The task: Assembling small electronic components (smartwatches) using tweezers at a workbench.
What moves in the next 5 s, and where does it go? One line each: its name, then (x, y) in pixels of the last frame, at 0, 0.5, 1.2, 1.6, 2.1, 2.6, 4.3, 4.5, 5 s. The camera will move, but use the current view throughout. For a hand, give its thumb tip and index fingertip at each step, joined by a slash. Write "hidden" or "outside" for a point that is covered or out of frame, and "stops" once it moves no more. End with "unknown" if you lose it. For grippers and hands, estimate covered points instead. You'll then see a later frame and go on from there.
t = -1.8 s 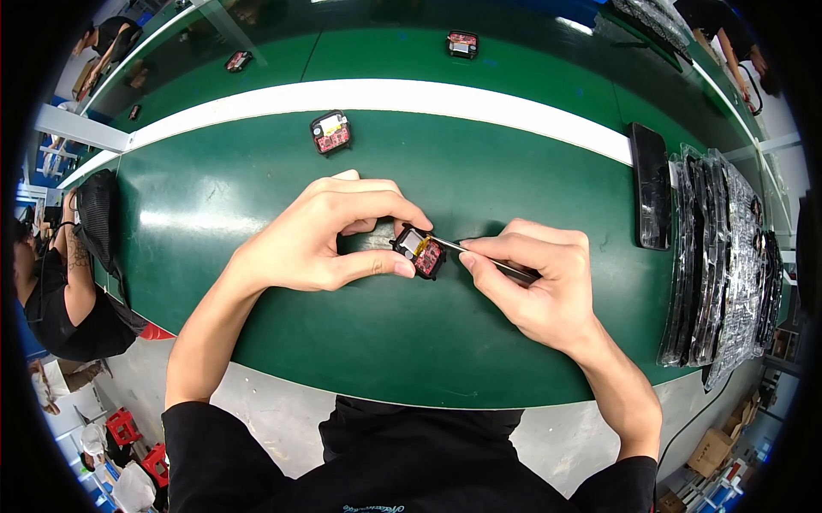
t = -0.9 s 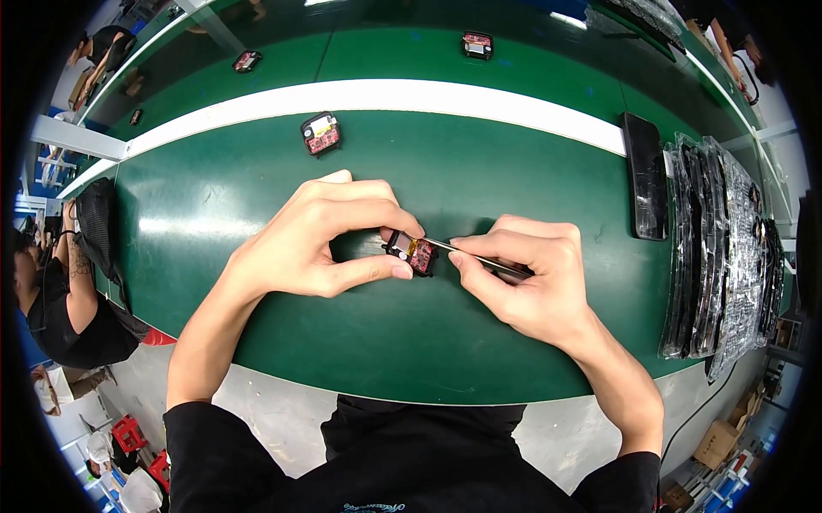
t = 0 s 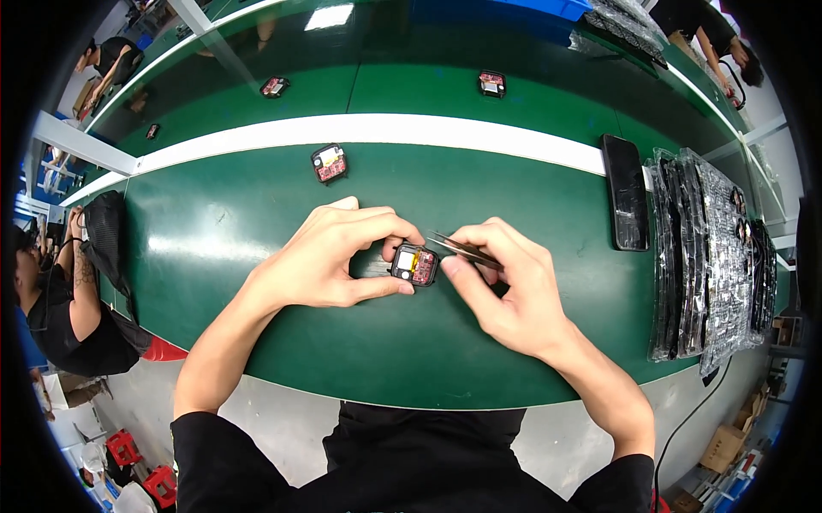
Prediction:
metal tweezers: (467, 251) (458, 273) (773, 278) (750, 305) (714, 355) (709, 341) (504, 252) (497, 262) (497, 259)
open black smartwatch case with red circuit board: (415, 263) (429, 279) (765, 263) (752, 269) (752, 269) (752, 269) hidden hidden hidden
open black smartwatch case with red circuit board: (491, 83) (491, 83) (500, 89) (508, 89) (422, 209) (433, 216) (446, 251) stops
left hand: (398, 297)/(418, 245) (389, 261)/(422, 219) (512, 113)/(518, 75) (525, 108)/(527, 73) (435, 239)/(453, 193) (440, 247)/(464, 201) (432, 282)/(449, 238) (431, 278)/(449, 237) (431, 277)/(451, 230)
right hand: (449, 273)/(455, 242) (435, 305)/(451, 263) (759, 275)/(765, 276) (747, 297)/(747, 300) (710, 345)/(721, 339) (706, 332)/(712, 325) (496, 249)/(490, 245) (487, 262)/(488, 265) (488, 260)/(489, 257)

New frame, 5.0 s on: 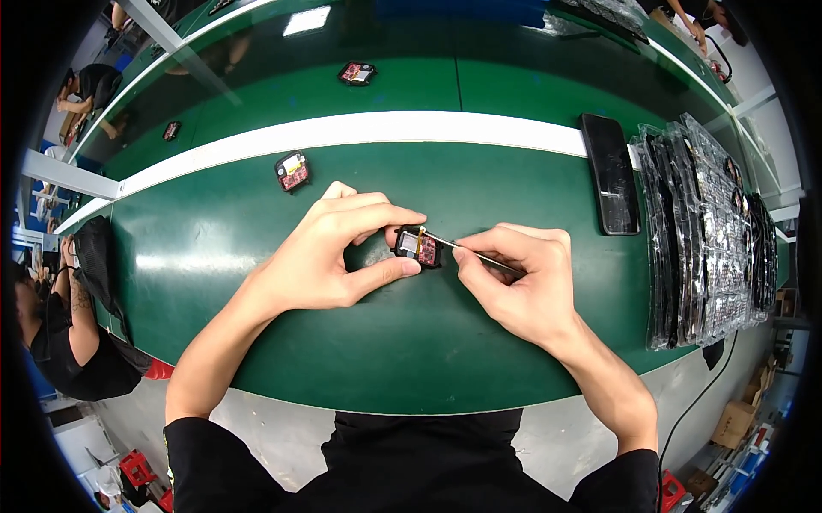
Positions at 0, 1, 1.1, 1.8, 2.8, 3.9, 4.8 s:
metal tweezers: (473, 253) (468, 259) (467, 259) (467, 264) (471, 263) (502, 206) (499, 199)
open black smartwatch case with red circuit board: (417, 248) (409, 258) (409, 258) (408, 262) (392, 256) (313, 232) (313, 232)
open black smartwatch case with red circuit board: (357, 73) (357, 73) (357, 73) (357, 73) (357, 73) (309, 139) (304, 150)
open black smartwatch case with red circuit board: (171, 130) (171, 130) (171, 130) (171, 130) (171, 130) (171, 130) (213, 116)
left hand: (405, 277)/(421, 226) (393, 281)/(412, 240) (392, 281)/(412, 241) (390, 285)/(409, 247) (371, 278)/(391, 240) (337, 135)/(350, 122) (240, 126)/(237, 106)
right hand: (463, 255)/(464, 251) (459, 261)/(455, 250) (460, 261)/(455, 252) (457, 266)/(454, 259) (458, 265)/(454, 254) (501, 209)/(496, 206) (499, 202)/(492, 204)

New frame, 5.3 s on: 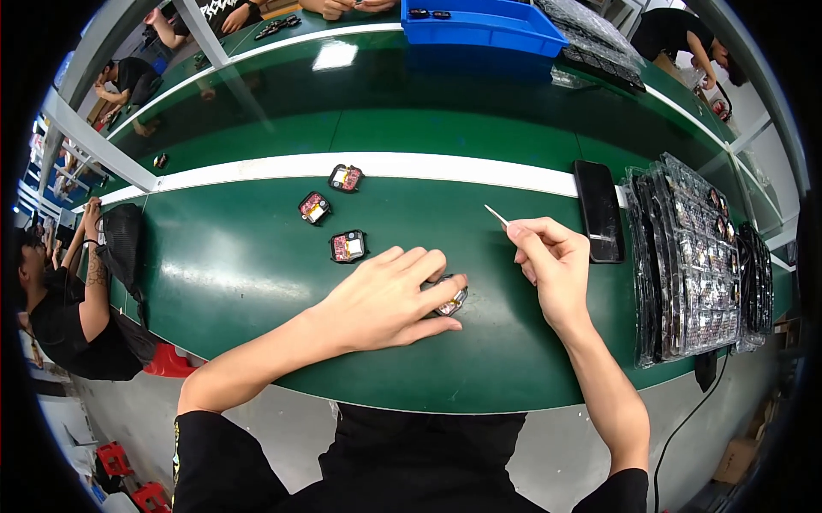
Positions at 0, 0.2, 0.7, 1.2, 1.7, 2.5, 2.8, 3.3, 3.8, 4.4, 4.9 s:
metal tweezers: (509, 224) (496, 243) (490, 298) (481, 303) (466, 299) (466, 302) (473, 308) stops
open black smartwatch case with red circuit board: (448, 296) (445, 294) (437, 294) (439, 291) (438, 287) (432, 294) (429, 297) stops
left hand: (447, 326)/(464, 285) (436, 329)/(445, 280) (426, 330)/(435, 285) (427, 323)/(438, 279) (424, 322)/(435, 277) (412, 326)/(426, 279) (410, 332)/(426, 285) (412, 332)/(429, 287) stops
right hand: (512, 229)/(504, 229) (500, 247)/(493, 247) (485, 298)/(485, 301) (476, 303)/(479, 305) (474, 309)/(474, 293) (469, 309)/(469, 296) (470, 310)/(469, 303) (470, 310)/(465, 303) (469, 310)/(465, 301) (467, 311)/(461, 303) (473, 311)/(471, 307)

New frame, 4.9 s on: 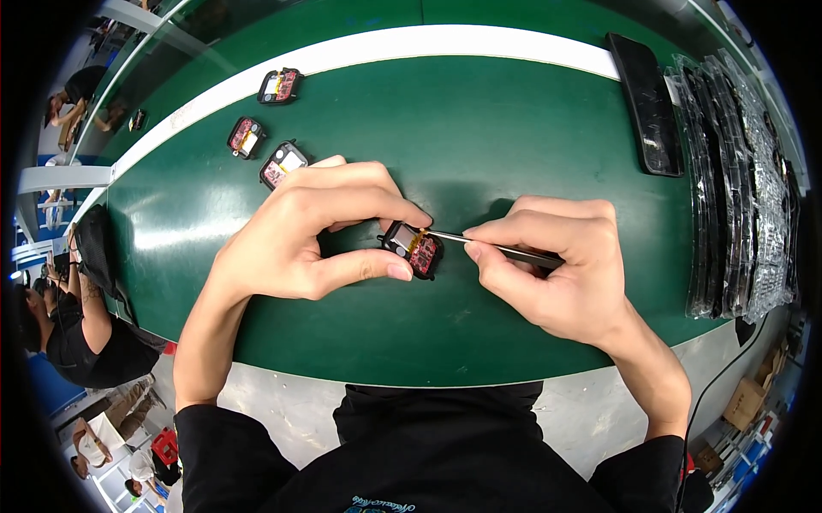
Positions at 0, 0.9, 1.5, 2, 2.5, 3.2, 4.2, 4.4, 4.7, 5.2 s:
metal tweezers: (493, 249) (493, 256) (494, 257) (472, 254) (471, 257) (472, 252) (487, 257) stops
right hand: (485, 248)/(482, 243) (481, 252)/(473, 244) (480, 252)/(472, 243) (486, 261)/(483, 252) (491, 265)/(483, 250) (487, 259)/(486, 249) stops

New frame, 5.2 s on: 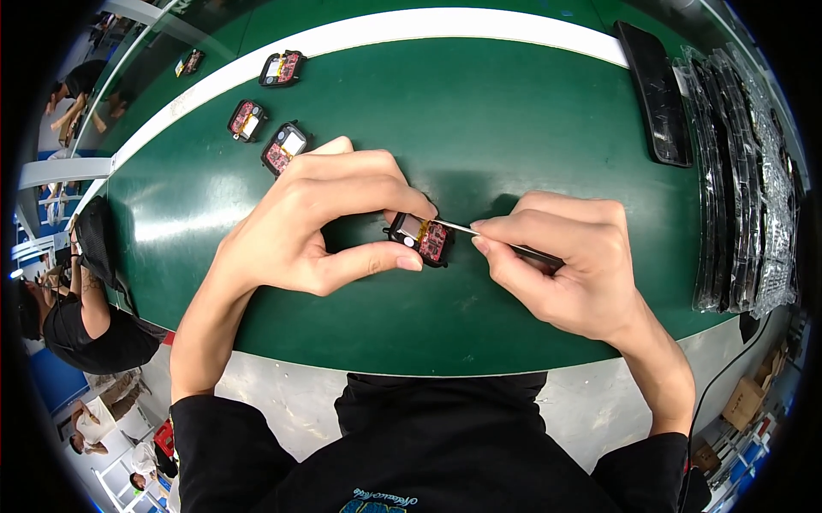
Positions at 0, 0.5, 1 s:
metal tweezers: (497, 242) (501, 243) (479, 240)

